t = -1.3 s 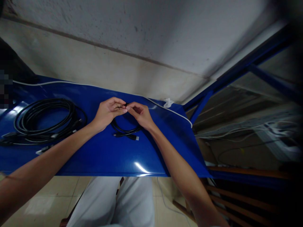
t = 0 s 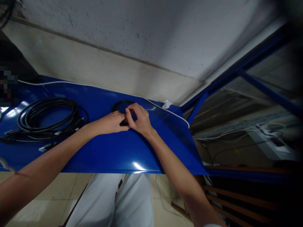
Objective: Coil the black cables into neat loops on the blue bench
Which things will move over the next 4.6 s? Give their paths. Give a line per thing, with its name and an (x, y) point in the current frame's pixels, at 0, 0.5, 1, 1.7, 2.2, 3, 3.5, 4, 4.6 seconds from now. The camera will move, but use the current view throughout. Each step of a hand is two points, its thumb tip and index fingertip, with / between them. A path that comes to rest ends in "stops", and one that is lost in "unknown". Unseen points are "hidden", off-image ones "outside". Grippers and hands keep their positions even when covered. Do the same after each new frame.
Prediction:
coiled black USB cable: (124, 112) (128, 110) (127, 111) (122, 100) (120, 98) (119, 99) (119, 99) (119, 103) (122, 108)
left hand: (129, 127)/(128, 123) (132, 119)/(131, 121) (128, 122)/(136, 116) (129, 107)/(129, 100) (127, 105)/(125, 101) (124, 102)/(125, 105) (125, 105)/(125, 106) (125, 110)/(126, 107) (124, 117)/(128, 115)
right hand: (127, 111)/(126, 111) (132, 108)/(131, 108) (138, 105)/(138, 106) (142, 101)/(140, 104) (128, 106)/(129, 108) (126, 107)/(126, 109) (125, 108)/(126, 109) (127, 112)/(127, 113) (127, 119)/(127, 120)

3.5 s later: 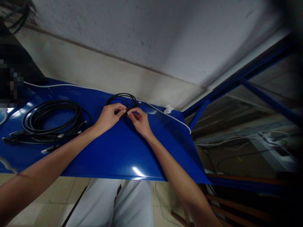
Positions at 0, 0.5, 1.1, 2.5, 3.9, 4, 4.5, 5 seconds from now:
coiled black USB cable: (122, 103) (121, 107) (124, 112) stops
left hand: (127, 110)/(127, 110) (127, 114)/(128, 111) (125, 121)/(130, 119) (125, 121)/(125, 121) (127, 121)/(125, 120) (127, 121)/(125, 120) (127, 120)/(127, 120) (128, 120)/(128, 120)
right hand: (127, 112)/(128, 113) (129, 116)/(129, 117) (129, 124)/(129, 124) (128, 122)/(128, 123) (128, 120)/(128, 122) stops

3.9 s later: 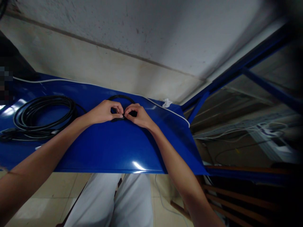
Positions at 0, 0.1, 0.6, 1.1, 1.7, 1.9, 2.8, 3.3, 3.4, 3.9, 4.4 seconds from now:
right hand: (126, 115)/(126, 117) (126, 115)/(126, 117) (125, 115)/(125, 117) (124, 114)/(125, 117) (126, 114)/(126, 117) (126, 114)/(126, 116) (127, 113)/(126, 116) (125, 113)/(125, 115) (125, 113)/(125, 115) (126, 116)/(124, 116) (121, 118)/(124, 116)

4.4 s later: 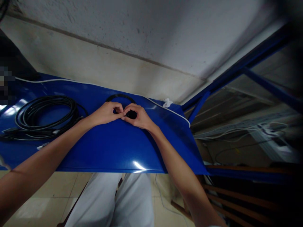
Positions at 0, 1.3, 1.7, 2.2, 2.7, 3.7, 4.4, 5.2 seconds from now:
coiled black USB cable: (120, 106) (90, 95) (51, 111) (92, 115) (127, 118) (126, 120) stops
stack of coiled black cables: (46, 118) (46, 118) (56, 117) (92, 121) (127, 124) stops
left hand: (126, 114)/(123, 115) (88, 112)/(88, 113) (32, 128)/(38, 124) (88, 129)/(89, 128) (129, 122)/(127, 119) (116, 114)/(122, 101) (116, 99)/(119, 101) (92, 83)/(96, 89)
right hand: (121, 118)/(125, 116) (87, 112)/(90, 113) (30, 130)/(41, 122) (87, 135)/(94, 127) (131, 122)/(136, 117) (134, 107)/(135, 104) (149, 96)/(144, 104) (169, 93)/(163, 103)

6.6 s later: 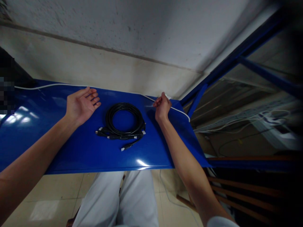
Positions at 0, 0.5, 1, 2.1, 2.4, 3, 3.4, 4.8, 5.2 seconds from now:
coiled black USB cable: (125, 120) (125, 120) (132, 118) (152, 115) (160, 103) (106, 114) (105, 121) (110, 127) (110, 127)
stack of coiled black cables: (124, 124) (124, 124) (129, 123) (151, 120) (154, 119) stops
left hand: (90, 88)/(94, 91) (87, 87)/(90, 90) (89, 88)/(92, 91) (90, 89)/(93, 91) (90, 89)/(93, 91) (98, 91)/(106, 95) (107, 103)/(108, 99) (115, 111)/(112, 111) (114, 111)/(112, 112)
right hand: (164, 89)/(161, 101) (128, 114)/(132, 112) (124, 138)/(132, 132) (150, 120)/(153, 123) (154, 112)/(159, 114) (92, 131)/(101, 128) (106, 110)/(111, 110) (116, 115)/(114, 112) (116, 115)/(114, 113)

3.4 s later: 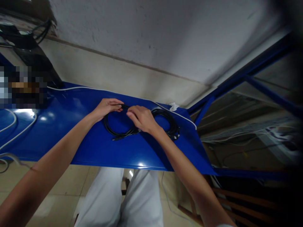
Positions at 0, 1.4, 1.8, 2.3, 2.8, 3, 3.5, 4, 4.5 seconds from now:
coiled black USB cable: (120, 123) (123, 129) stops
left hand: (124, 107)/(124, 104) (131, 115)/(127, 115) (129, 115)/(126, 115) (129, 119)/(126, 117) (129, 117)/(127, 115) (129, 116)/(128, 115) (129, 111)/(128, 111) (131, 112)/(128, 111) (130, 115)/(128, 110)
right hand: (126, 114)/(127, 114) (130, 119)/(128, 115) (130, 119)/(128, 117) (130, 119)/(127, 117) (130, 118)/(128, 116) (130, 118)/(127, 116) (131, 117)/(128, 114) stops

